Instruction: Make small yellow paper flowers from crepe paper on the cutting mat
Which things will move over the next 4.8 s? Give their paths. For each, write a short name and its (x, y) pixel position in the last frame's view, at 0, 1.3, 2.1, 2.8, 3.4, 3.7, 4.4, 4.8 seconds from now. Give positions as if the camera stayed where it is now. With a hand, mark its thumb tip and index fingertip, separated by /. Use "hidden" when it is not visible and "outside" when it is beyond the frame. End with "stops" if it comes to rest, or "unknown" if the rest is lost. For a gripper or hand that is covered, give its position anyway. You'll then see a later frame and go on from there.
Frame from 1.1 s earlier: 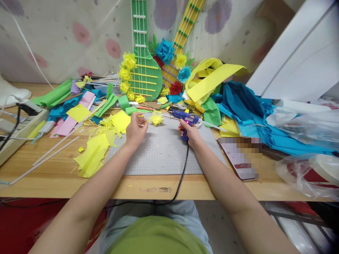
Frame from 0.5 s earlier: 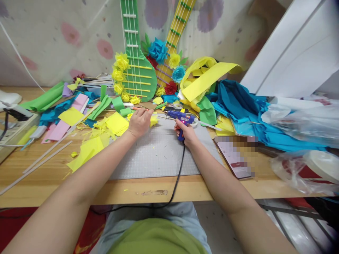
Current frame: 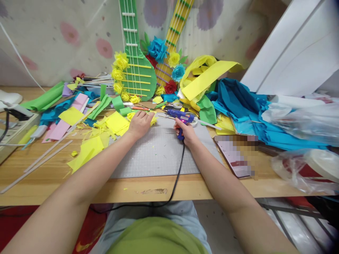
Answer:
left hand: (149, 120)/(155, 114) (145, 127)/(153, 110) (124, 124)/(122, 125) (130, 127)/(127, 128) (128, 127)/(130, 125) (132, 132)/(131, 127) (130, 128)/(127, 130) (125, 124)/(126, 127)

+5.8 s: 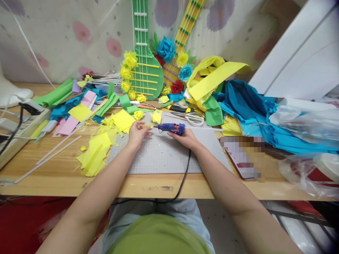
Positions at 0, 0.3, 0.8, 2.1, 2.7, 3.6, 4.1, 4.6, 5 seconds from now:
blue hot glue gun: (173, 128) (172, 128) (173, 128) (191, 114) stops
yellow crepe paper petal: (148, 127) (149, 126) (149, 126) (147, 107) (157, 105) hidden hidden hidden hidden
left hand: (151, 126)/(145, 123) (152, 126)/(145, 123) (154, 128)/(147, 124) (152, 109)/(146, 105) (160, 106)/(157, 103) (160, 119)/(161, 107) (161, 120)/(162, 107) (163, 126)/(163, 110) (161, 125)/(162, 108)
right hand: (169, 134)/(169, 133) (169, 134)/(169, 133) (169, 133)/(169, 132) (188, 114)/(184, 120) stops

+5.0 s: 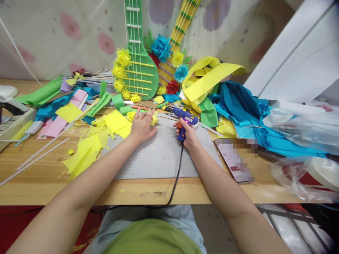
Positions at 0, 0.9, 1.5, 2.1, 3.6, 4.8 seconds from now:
blue hot glue gun: (184, 116) (184, 117) (184, 117) (184, 117) (183, 117) (165, 131)
yellow crepe paper petal: hidden hidden hidden (130, 128) (131, 128) (140, 126)
left hand: (155, 127)/(156, 110) (140, 113)/(132, 98) (125, 124)/(126, 123) (131, 130)/(134, 128) (134, 122)/(128, 121) (144, 127)/(137, 125)
right hand: (181, 118)/(177, 124) (181, 118)/(177, 124) (180, 119)/(176, 124) (179, 119)/(176, 125) (179, 119)/(176, 125) (161, 137)/(162, 135)

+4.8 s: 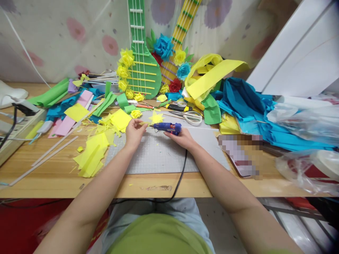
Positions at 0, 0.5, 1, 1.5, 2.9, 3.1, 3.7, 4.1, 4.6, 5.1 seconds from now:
blue hot glue gun: (169, 128) (169, 127) (173, 123) (189, 113) (184, 114) stops
yellow crepe paper petal: (145, 123) (145, 124) (148, 125) (149, 119) (156, 114) hidden hidden hidden hidden hidden
left hand: (148, 124)/(142, 122) (149, 124)/(142, 123) (151, 125)/(145, 123) (148, 117)/(144, 115) (157, 120)/(158, 116) (156, 118)/(159, 116) (154, 119)/(158, 118) (147, 125)/(159, 112) stops
right hand: (165, 133)/(166, 132) (165, 133)/(166, 132) (168, 129)/(169, 130) (186, 112)/(182, 117) (182, 114)/(177, 118) stops

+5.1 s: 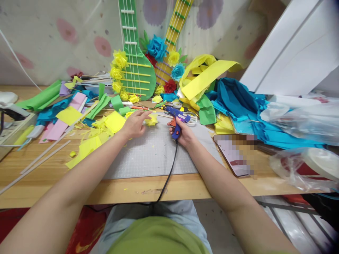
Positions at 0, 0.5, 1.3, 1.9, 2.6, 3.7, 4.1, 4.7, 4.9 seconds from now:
blue hot glue gun: (178, 115) (178, 115) (183, 114) (183, 114) (183, 114) (178, 117) (167, 126) (163, 129) (163, 128)
yellow crepe paper petal: hidden hidden hidden hidden (128, 131) (132, 126) (135, 127) (138, 128) (138, 127)
left hand: (142, 126)/(153, 112) (138, 117)/(140, 100) (121, 118)/(121, 127) (132, 134)/(131, 132) (132, 134)/(131, 130) (140, 128)/(134, 121) (142, 128)/(135, 124) stops
right hand: (176, 116)/(172, 121) (176, 116)/(172, 121) (181, 114)/(178, 118) (180, 115)/(177, 118) (180, 115)/(177, 118) (174, 119)/(173, 124) (164, 132)/(165, 132) (161, 135)/(160, 134) (161, 135)/(159, 133)

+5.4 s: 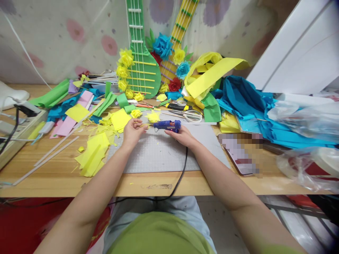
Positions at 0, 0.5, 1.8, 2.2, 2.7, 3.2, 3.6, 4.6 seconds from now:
blue hot glue gun: (168, 126) (173, 121) (185, 113) stops
left hand: (149, 125)/(142, 122) (151, 127)/(144, 123) (156, 113)/(160, 109) (157, 115)/(164, 110) (160, 123)/(162, 108) (152, 123)/(160, 109) (150, 121)/(159, 107) (131, 125)/(129, 125)
right hand: (166, 132)/(165, 130) (169, 126)/(171, 130) (183, 114)/(179, 119) stops

